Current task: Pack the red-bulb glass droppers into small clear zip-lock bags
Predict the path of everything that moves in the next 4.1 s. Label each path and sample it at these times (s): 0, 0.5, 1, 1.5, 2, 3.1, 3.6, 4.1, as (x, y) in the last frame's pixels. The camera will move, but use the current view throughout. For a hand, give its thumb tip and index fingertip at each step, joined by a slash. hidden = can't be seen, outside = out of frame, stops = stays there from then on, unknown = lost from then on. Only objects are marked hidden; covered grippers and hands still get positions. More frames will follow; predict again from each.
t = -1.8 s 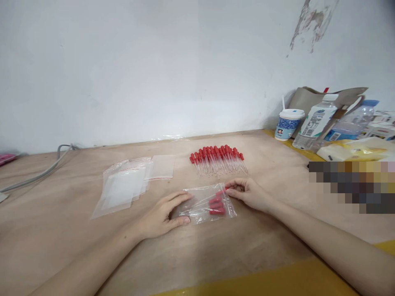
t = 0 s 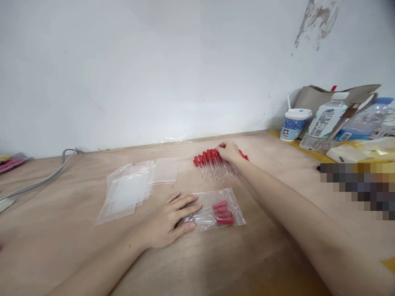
clear zip-lock bag: (215, 210) (215, 210) (215, 210) (214, 209) (213, 209) (214, 209) (210, 218) (200, 209)
red-bulb glass dropper: (221, 154) (248, 180) (241, 188) (224, 199) (217, 199) (209, 201) (212, 205) hidden
right hand: (219, 148)/(218, 150) (255, 159)/(258, 165) (248, 175)/(251, 179) (234, 197)/(234, 194) (228, 198)/(225, 196) (234, 174)/(234, 174) (224, 204)/(241, 207) (223, 211)/(227, 213)

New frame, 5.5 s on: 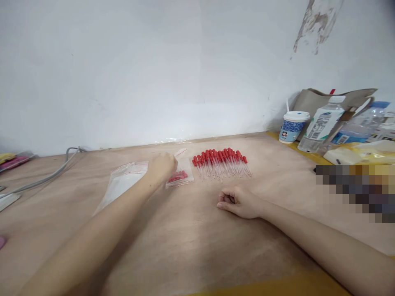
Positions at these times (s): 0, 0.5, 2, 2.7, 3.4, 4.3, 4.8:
clear zip-lock bag: (169, 162) (202, 198) (213, 203) (213, 201) (213, 203) (212, 203) (215, 203)
red-bulb glass dropper: hidden hidden (246, 180) (237, 184) (230, 202) (221, 200) (221, 204)
left hand: (178, 164)/(172, 166) (199, 225)/(209, 205) (200, 220)/(211, 210) (200, 219)/(211, 201) (204, 217)/(212, 206) (204, 218)/(212, 202) (204, 219)/(212, 203)
right hand: (220, 206)/(224, 206) (223, 185)/(225, 187) (253, 164)/(257, 167) (247, 173)/(249, 177) (240, 202)/(242, 199) (233, 197)/(230, 199) (236, 207)/(230, 205)

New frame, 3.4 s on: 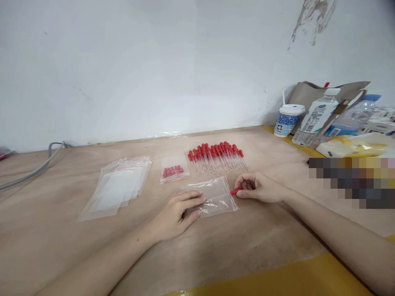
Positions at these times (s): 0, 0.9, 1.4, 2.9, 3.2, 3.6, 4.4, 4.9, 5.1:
red-bulb glass dropper: (226, 196) (218, 194) (218, 198) (213, 198) (213, 198) (216, 205) stops
red-bulb glass dropper: hidden hidden hidden hidden hidden hidden (212, 155) (221, 148) (242, 160)
left hand: (200, 212)/(208, 201) (200, 213)/(208, 196) (201, 215)/(208, 197) (200, 214)/(201, 207) (201, 215)/(208, 202) stops
right hand: (236, 195)/(238, 192) (230, 191)/(226, 193) (233, 201)/(227, 199) (235, 185)/(242, 199) (228, 193)/(232, 193) (227, 191)/(231, 183) (212, 154)/(212, 149) (220, 151)/(221, 140) (237, 160)/(244, 141)

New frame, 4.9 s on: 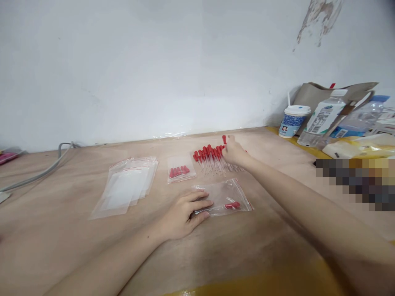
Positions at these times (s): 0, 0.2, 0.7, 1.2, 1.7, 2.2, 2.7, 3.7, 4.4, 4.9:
red-bulb glass dropper: (226, 149) (247, 160) (238, 186) (231, 199) (228, 199) (223, 202) stops
red-bulb glass dropper: hidden hidden hidden hidden hidden hidden (227, 153) (255, 167) (257, 175) (246, 183)
right hand: (225, 152)/(226, 141) (243, 160)/(250, 141) (246, 176)/(246, 174) (245, 198)/(240, 198) (242, 197)/(244, 195) (243, 198)/(237, 201) (225, 151)/(224, 151) (264, 146)/(264, 150) (268, 160)/(269, 163) (257, 169)/(258, 174)

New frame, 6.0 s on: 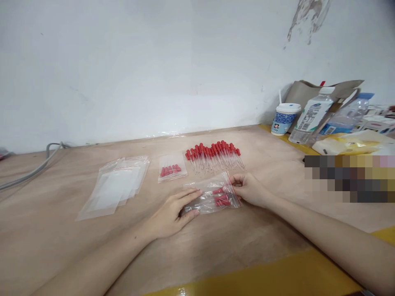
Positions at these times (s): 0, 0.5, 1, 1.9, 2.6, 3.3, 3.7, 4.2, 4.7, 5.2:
red-bulb glass dropper: hidden hidden (227, 145) (235, 176) (225, 186) (214, 192) (209, 194) stops
right hand: (223, 190)/(225, 191) (232, 162)/(233, 163) (221, 140)/(223, 142) (245, 161)/(248, 165) (233, 183)/(237, 179) (226, 188)/(226, 186) (224, 187)/(227, 192) (231, 168)/(233, 169) (210, 145)/(212, 144) (219, 134)/(221, 135)

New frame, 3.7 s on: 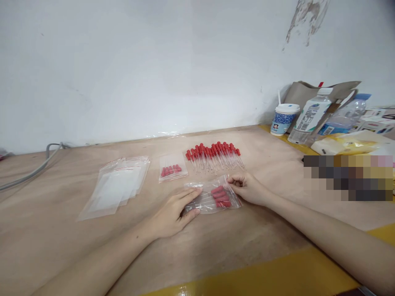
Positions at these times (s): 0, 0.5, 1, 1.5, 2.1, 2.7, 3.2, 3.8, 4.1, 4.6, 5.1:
red-bulb glass dropper: hidden hidden (219, 148) (224, 149) (241, 172) (233, 176) (225, 187) (215, 186) (214, 186) (207, 188) (208, 190)
right hand: (224, 187)/(227, 191) (231, 168)/(233, 169) (210, 145)/(212, 144) (219, 134)/(221, 135) (251, 157)/(252, 161) (242, 167)/(245, 168) (234, 189)/(235, 183) (225, 182)/(230, 183) (224, 184)/(229, 183) (226, 183)/(221, 187) (221, 191)/(224, 194)

